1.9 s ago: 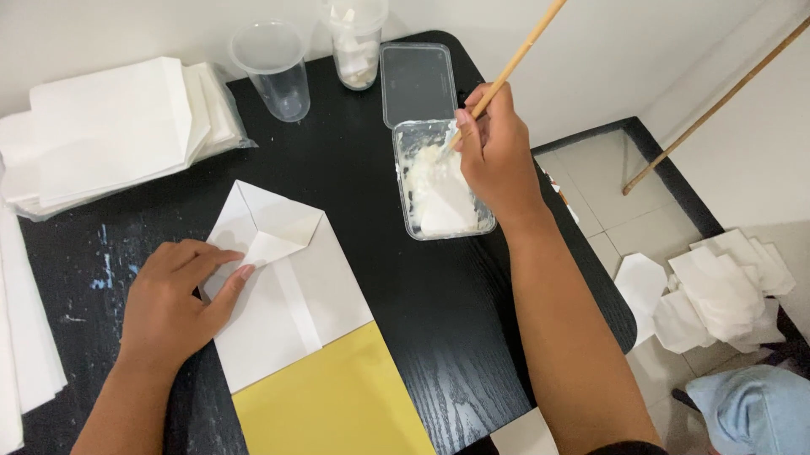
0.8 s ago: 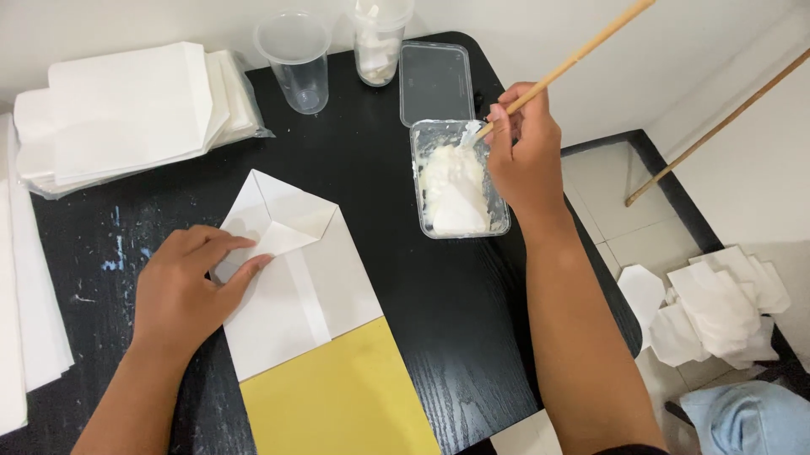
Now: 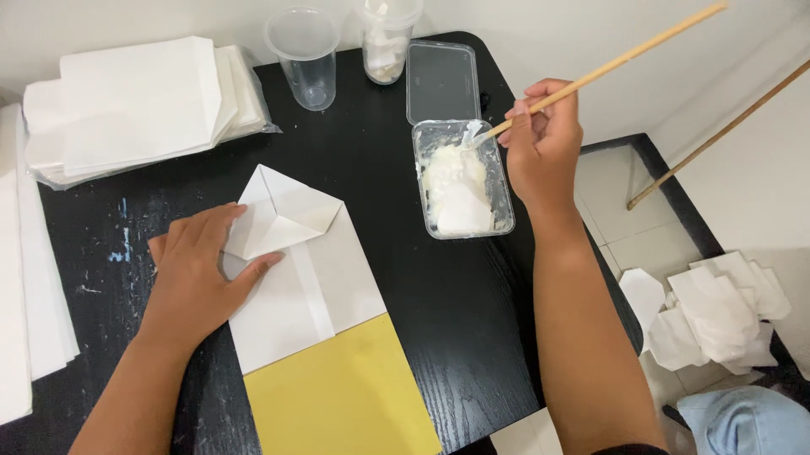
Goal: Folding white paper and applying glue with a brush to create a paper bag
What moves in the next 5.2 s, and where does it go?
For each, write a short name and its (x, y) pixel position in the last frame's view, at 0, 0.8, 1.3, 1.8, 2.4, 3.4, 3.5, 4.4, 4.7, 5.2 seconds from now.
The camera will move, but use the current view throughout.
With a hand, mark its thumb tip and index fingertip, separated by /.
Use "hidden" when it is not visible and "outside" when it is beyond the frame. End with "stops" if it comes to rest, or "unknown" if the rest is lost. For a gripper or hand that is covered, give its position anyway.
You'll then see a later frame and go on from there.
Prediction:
long wooden glue brush: (595, 75) (593, 83) (610, 89) (505, 153) (417, 185) (397, 179) (390, 182) (372, 180) (370, 178) (365, 181)
white paper bag: (300, 272) (300, 272) (300, 272) (317, 309) (292, 320) stops
yellow cardboard template: (342, 396) (342, 396) (342, 396) (343, 448) (373, 427) stops
left hand: (273, 260)/(245, 211) (292, 272)/(273, 259) (279, 256)/(270, 258) (356, 292)/(327, 237) (291, 274)/(273, 214) (246, 274)/(254, 253) (302, 324)/(294, 264) (304, 341)/(288, 277) stops
right hand: (522, 103)/(528, 97) (508, 121)/(517, 95) (526, 111)/(535, 90) (430, 152)/(451, 136) (358, 187)/(361, 180) (342, 177)/(355, 170) (331, 183)/(347, 172) (308, 205)/(318, 188) (300, 204)/(312, 187) (297, 211)/(311, 187)

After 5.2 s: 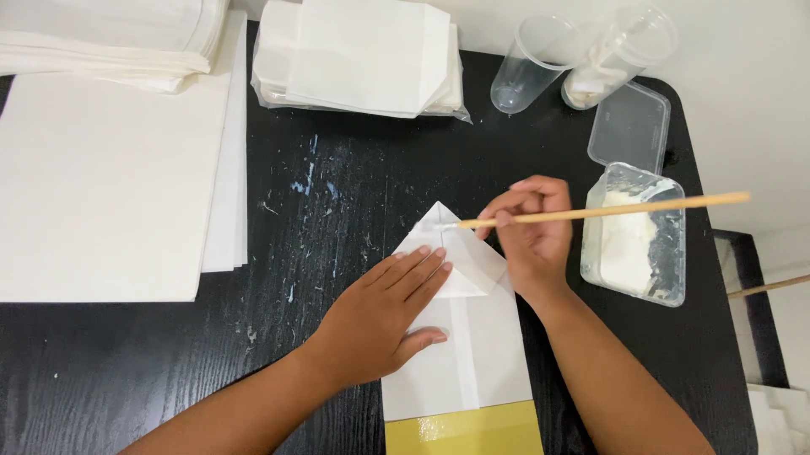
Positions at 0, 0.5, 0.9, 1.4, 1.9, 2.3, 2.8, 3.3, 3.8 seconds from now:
long wooden glue brush: (587, 212) (583, 204) (584, 191) (603, 199) (595, 201) (549, 189) (611, 208) (613, 220) (620, 221)
right hand: (498, 215)/(518, 195) (491, 206)/(505, 189) (504, 193)/(516, 185) (501, 194)/(516, 189) (498, 195)/(513, 193) (499, 184)/(508, 185) (523, 195)/(540, 186) (517, 201)/(535, 191) (521, 204)/(531, 195)

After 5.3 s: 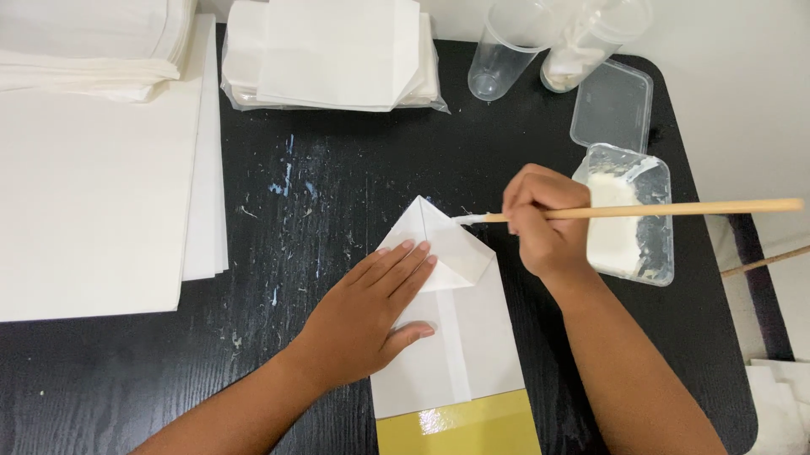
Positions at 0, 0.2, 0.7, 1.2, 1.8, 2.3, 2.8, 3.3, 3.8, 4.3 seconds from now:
long wooden glue brush: (625, 211) (591, 214) (584, 219) (616, 211) (489, 225) (566, 172) (612, 208) (630, 211) stops
left hand: (433, 330)/(435, 261) (434, 328)/(434, 260) (432, 328)/(435, 261) (432, 330)/(434, 260) (432, 329)/(436, 262) (424, 329)/(436, 263) (420, 330)/(435, 262) (414, 324)/(433, 258) (412, 281)/(398, 224) (405, 279)/(371, 211)
right hand: (514, 213)/(519, 232) (497, 200)/(494, 213) (498, 206)/(491, 222) (512, 210)/(519, 231) (476, 195)/(448, 174) (553, 163)/(531, 145) (610, 187)/(602, 189) (608, 168)/(644, 136) (543, 213)/(544, 181) (434, 241)/(469, 235)

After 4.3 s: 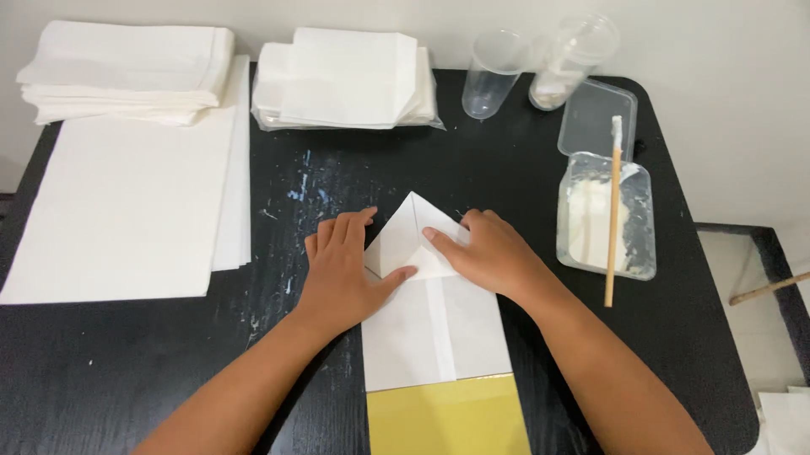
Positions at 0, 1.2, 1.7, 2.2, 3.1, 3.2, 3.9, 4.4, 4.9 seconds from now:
white paper bag: (432, 297) (398, 307) (404, 302) (403, 303) (399, 289) stops
yellow cardboard template: (447, 420) (440, 426) (441, 424) (440, 422) (421, 417) stops
left hand: (405, 272)/(376, 212) (377, 244)/(375, 192) (382, 242)/(385, 195) (388, 260)/(379, 194) (385, 246)/(373, 193) (386, 244)/(375, 190) (381, 242)/(375, 196) (378, 235)/(374, 185) (378, 233)/(374, 212)
right hand: (430, 237)/(465, 235) (383, 263)/(414, 242) (424, 238)/(423, 230) (401, 234)/(421, 237) (423, 207)/(429, 221) (403, 221)/(426, 223) (404, 218)/(426, 224) (403, 225)/(424, 224) (426, 206)/(431, 220)

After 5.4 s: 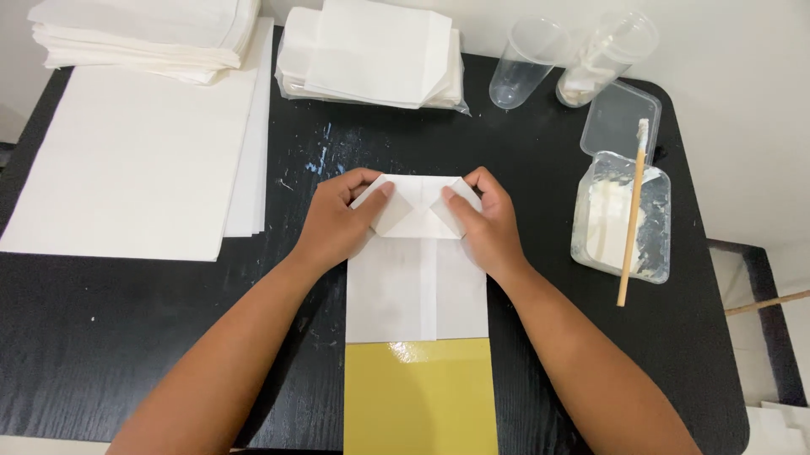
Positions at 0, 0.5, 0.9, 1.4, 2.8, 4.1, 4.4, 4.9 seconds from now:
white paper bag: (418, 259) (437, 243) stops
yellow cardboard template: (420, 398) (428, 383) (431, 384) stops
left hand: (387, 188)/(394, 184) (438, 178)/(431, 168) (437, 187)/(429, 176) (439, 199)/(429, 178) (425, 172)/(428, 174) (426, 174)/(429, 174) (418, 167)/(426, 175) (426, 177)/(425, 182)
right hand: (445, 191)/(457, 200) (475, 179)/(485, 189) (467, 184)/(482, 191) (454, 191)/(479, 191) (452, 195)/(479, 188) (464, 178)/(478, 194) stops

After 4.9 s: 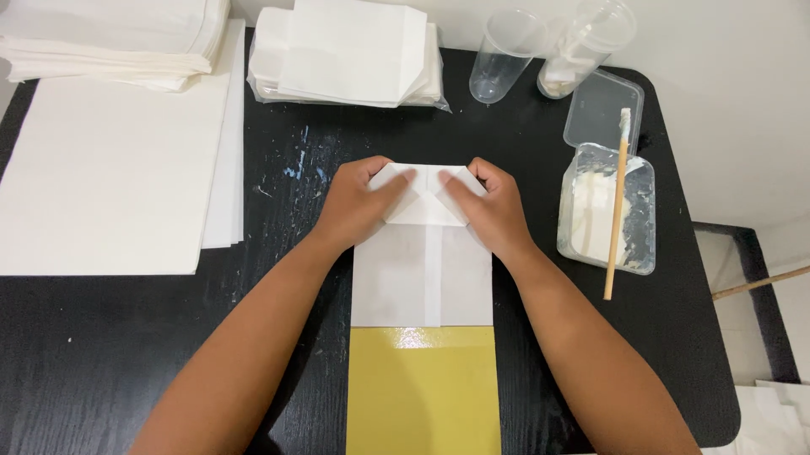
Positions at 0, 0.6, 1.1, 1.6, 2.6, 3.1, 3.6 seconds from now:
white paper bag: (423, 245) (423, 246) (415, 235) (422, 233) (479, 161) (454, 197) (466, 207)
yellow cardboard template: (423, 391) (423, 392) (424, 385) (425, 389) (353, 267) (294, 245) (319, 255)
left hand: (407, 177)/(407, 182) (418, 195)/(409, 185) (371, 153)/(388, 168) (414, 209)/(408, 160) (388, 139)/(375, 163) (365, 131)/(343, 147) (394, 145)/(368, 171)
right hand: (446, 178)/(465, 196) (449, 174)/(461, 194) (428, 234)/(455, 144) (451, 185)/(461, 163) (599, 104)/(596, 104) (550, 179)/(549, 198) (564, 179)/(561, 200)

